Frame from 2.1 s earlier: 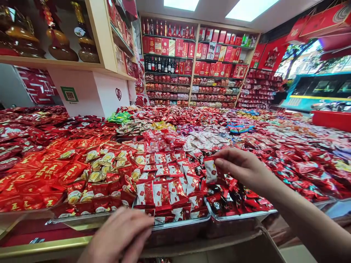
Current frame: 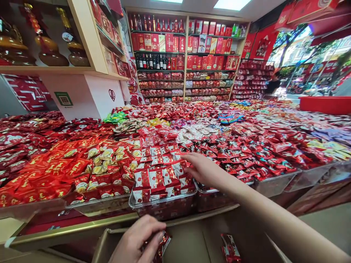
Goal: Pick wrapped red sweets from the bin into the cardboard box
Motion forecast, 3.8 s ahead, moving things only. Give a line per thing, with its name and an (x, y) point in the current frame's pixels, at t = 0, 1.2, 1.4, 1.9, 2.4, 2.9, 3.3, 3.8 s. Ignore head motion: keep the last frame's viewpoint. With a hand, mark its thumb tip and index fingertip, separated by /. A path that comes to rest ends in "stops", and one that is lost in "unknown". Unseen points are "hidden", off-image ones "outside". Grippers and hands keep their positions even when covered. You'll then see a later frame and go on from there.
red and white wrapped sweet: (183, 165) (182, 159) (181, 162) (182, 158) (187, 168) (183, 170) (185, 166) (184, 167)
left hand: (162, 236)/(168, 232) (185, 180)/(186, 187) (184, 178)/(187, 181) (182, 170)/(185, 167) (188, 172)/(190, 168) (186, 179)/(186, 165) (181, 177)/(178, 178) (183, 181)/(181, 189)
right hand: (186, 170)/(180, 163) (185, 151)/(185, 153) (182, 156)/(179, 156) (187, 160)/(186, 160) (194, 167)/(193, 170) (189, 174)/(190, 174) (192, 170)/(193, 172) (190, 174)/(190, 176)

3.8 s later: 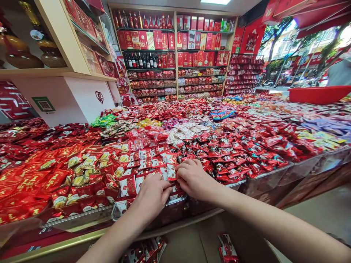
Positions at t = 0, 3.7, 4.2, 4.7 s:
right hand: (179, 179)/(179, 181) (146, 145)/(147, 145) outside outside

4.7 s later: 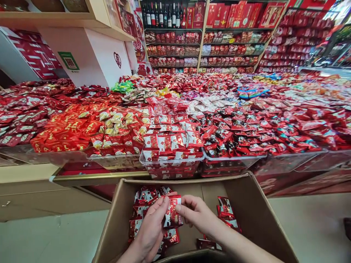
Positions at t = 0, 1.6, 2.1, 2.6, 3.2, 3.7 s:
red and white wrapped sweet: (173, 210) (168, 103) (170, 118) stops
right hand: (176, 205)/(180, 213) (170, 108)/(171, 109) (169, 119)/(172, 118) (168, 125)/(173, 121) (171, 123)/(172, 120) (172, 129)/(172, 125)

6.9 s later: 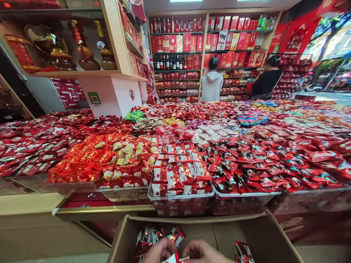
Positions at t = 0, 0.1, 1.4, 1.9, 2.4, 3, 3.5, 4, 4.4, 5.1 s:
red and white wrapped sweet: (173, 259) (178, 261) hidden hidden (145, 205) (144, 178) (145, 173) (137, 182) (141, 192) (133, 181)
red and white wrapped sweet: hidden hidden hidden hidden (186, 167) (191, 164) (196, 163) (197, 166) (189, 166) (189, 180)
right hand: outside/(184, 261) (186, 260)/(189, 255) (190, 226)/(182, 221) (173, 190)/(168, 187) (188, 165)/(189, 167) (192, 159)/(192, 160) (200, 159)/(199, 160) (196, 153)/(195, 157) (189, 155)/(188, 156) (177, 168)/(176, 173)

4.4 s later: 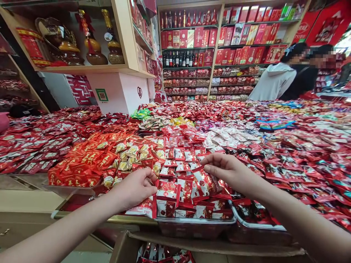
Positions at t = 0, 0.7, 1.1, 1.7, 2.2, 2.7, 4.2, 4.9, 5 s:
red and white wrapped sweet: (143, 207) (134, 195) (141, 185) (148, 186) (153, 186) (161, 172) (145, 209) (160, 212) (164, 206)
red and white wrapped sweet: (203, 180) (204, 200) (192, 192) (199, 188) (199, 177) (198, 186) hidden hidden hidden
red and white wrapped sweet: hidden hidden hidden hidden hidden hidden (181, 177) (177, 175) (175, 164)
left hand: (158, 190)/(156, 185) (154, 173)/(153, 165) (160, 170)/(164, 172) (163, 174)/(167, 178) (168, 175)/(171, 176) (177, 159)/(179, 162) (162, 182)/(163, 179) (178, 181)/(177, 166) (184, 176)/(186, 165)
right hand: (204, 167)/(202, 167) (189, 183)/(186, 188) (178, 179)/(173, 179) (184, 177)/(184, 178) (189, 164)/(189, 166) (197, 174)/(195, 175) (185, 169)/(181, 169) (179, 168)/(176, 163) (178, 170)/(176, 158)

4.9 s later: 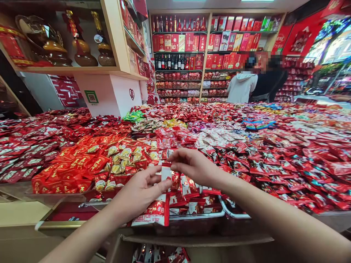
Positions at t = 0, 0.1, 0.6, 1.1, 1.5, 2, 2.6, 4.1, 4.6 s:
red and white wrapped sweet: (154, 212) (157, 206) (172, 161) (152, 159) (149, 158) (168, 164) (191, 161) hidden hidden
red and white wrapped sweet: (169, 176) (167, 165) (184, 137) (175, 149) (170, 153) hidden hidden hidden hidden
left hand: (171, 181)/(170, 167) (176, 176)/(177, 166) (190, 139)/(194, 140) (162, 147)/(161, 148) (155, 143)/(155, 144) (161, 145)/(164, 144) (189, 169)/(194, 147) (158, 262)/(159, 259) unknown
right hand: (172, 169)/(169, 164) (170, 170)/(168, 160) (195, 148)/(197, 135) (179, 151)/(181, 150) (176, 158)/(177, 158) (173, 157)/(178, 163) (201, 153)/(203, 163) outside unknown

